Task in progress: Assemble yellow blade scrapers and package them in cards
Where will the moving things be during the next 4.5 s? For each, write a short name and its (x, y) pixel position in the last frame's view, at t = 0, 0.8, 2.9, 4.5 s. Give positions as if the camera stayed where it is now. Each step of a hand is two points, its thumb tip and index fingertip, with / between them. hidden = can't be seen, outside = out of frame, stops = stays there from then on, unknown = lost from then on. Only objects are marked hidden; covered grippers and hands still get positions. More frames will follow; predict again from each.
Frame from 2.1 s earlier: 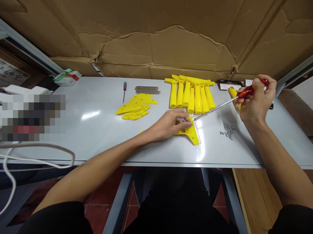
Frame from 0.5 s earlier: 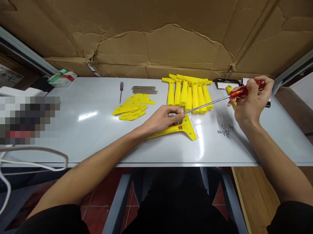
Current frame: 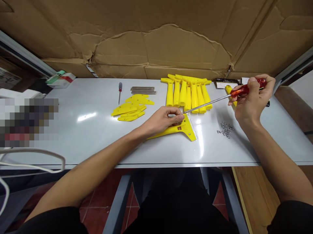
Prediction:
yellow blade scraper: (173, 130) (173, 130) (176, 131) (166, 103)
red-handled screwdriver: (229, 96) (230, 96) (200, 99) (229, 78)
left hand: (192, 118)/(182, 123) (189, 119)/(182, 126) (187, 128)/(183, 130) (174, 107)/(173, 109)
right hand: (253, 78)/(256, 80) (253, 77)/(257, 80) (198, 60)/(202, 42) (268, 3)/(273, 27)

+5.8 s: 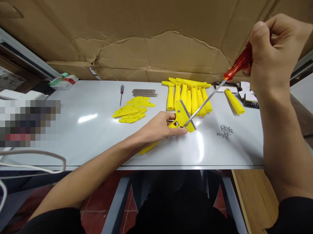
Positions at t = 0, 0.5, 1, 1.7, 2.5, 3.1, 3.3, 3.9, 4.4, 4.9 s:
yellow blade scraper: (169, 128) (168, 128) (166, 130) (167, 131) (164, 132) (166, 130) (166, 130) (166, 131) (166, 129) (168, 121)
red-handled screwdriver: hidden hidden hidden (214, 113) (229, 122) stops
left hand: (190, 132)/(189, 128) (191, 132)/(188, 129) (190, 135)/(180, 131) (192, 135)/(182, 134) (186, 134)/(177, 133) (186, 137)/(177, 132) (185, 138)/(176, 131) (184, 133)/(177, 132) (186, 132)/(178, 133) (184, 124)/(185, 122)

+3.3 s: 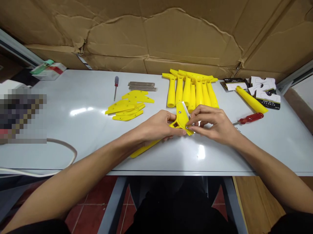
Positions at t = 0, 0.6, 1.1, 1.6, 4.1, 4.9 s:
yellow blade scraper: (166, 131) (167, 133) (167, 130) (170, 122) (165, 119) (166, 118)
red-handled screwdriver: (237, 123) (237, 123) (237, 123) (237, 123) (237, 123) (226, 127)
left hand: (189, 141)/(178, 134) (188, 135)/(180, 135) (190, 135)/(180, 136) (189, 125)/(189, 123) (177, 121)/(184, 122) (180, 122)/(185, 123)
right hand: (189, 129)/(188, 127) (188, 130)/(187, 129) (237, 95)/(237, 97) (242, 113)/(258, 103) (262, 90)/(260, 91) (224, 107)/(225, 107)

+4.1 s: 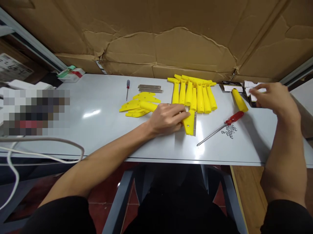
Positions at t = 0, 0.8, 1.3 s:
yellow blade scraper: (171, 114) (172, 113) (174, 120)
left hand: (181, 115)/(187, 116) (184, 116)/(188, 117) (190, 123)/(189, 124)
right hand: (254, 91)/(254, 92) (222, 106)/(223, 106) unknown

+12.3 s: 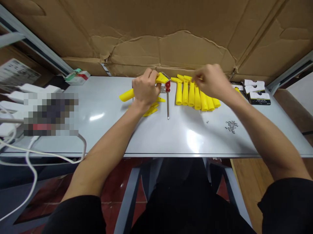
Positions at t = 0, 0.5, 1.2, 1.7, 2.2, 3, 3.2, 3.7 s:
yellow blade scraper: (146, 86) (153, 84) (156, 76) (149, 69) (148, 62) (184, 78) (187, 81) (190, 82)
black and white packaging card: (260, 98) (260, 98) (260, 98) (260, 98) (260, 98) (251, 70) (231, 77) (220, 91)
left hand: (158, 84)/(161, 78) (164, 84)/(168, 74) (164, 78)/(159, 68) (155, 68)/(150, 69) (148, 61)/(147, 66) (167, 78)/(170, 79) (170, 82)/(173, 82) (175, 83)/(177, 84)
right hand: (197, 83)/(191, 84) (225, 133)/(217, 130) (205, 143)/(201, 128) (205, 136)/(203, 126) (245, 107)/(241, 104) (242, 80)/(247, 58) (217, 90)/(222, 64) (224, 92)/(227, 68)

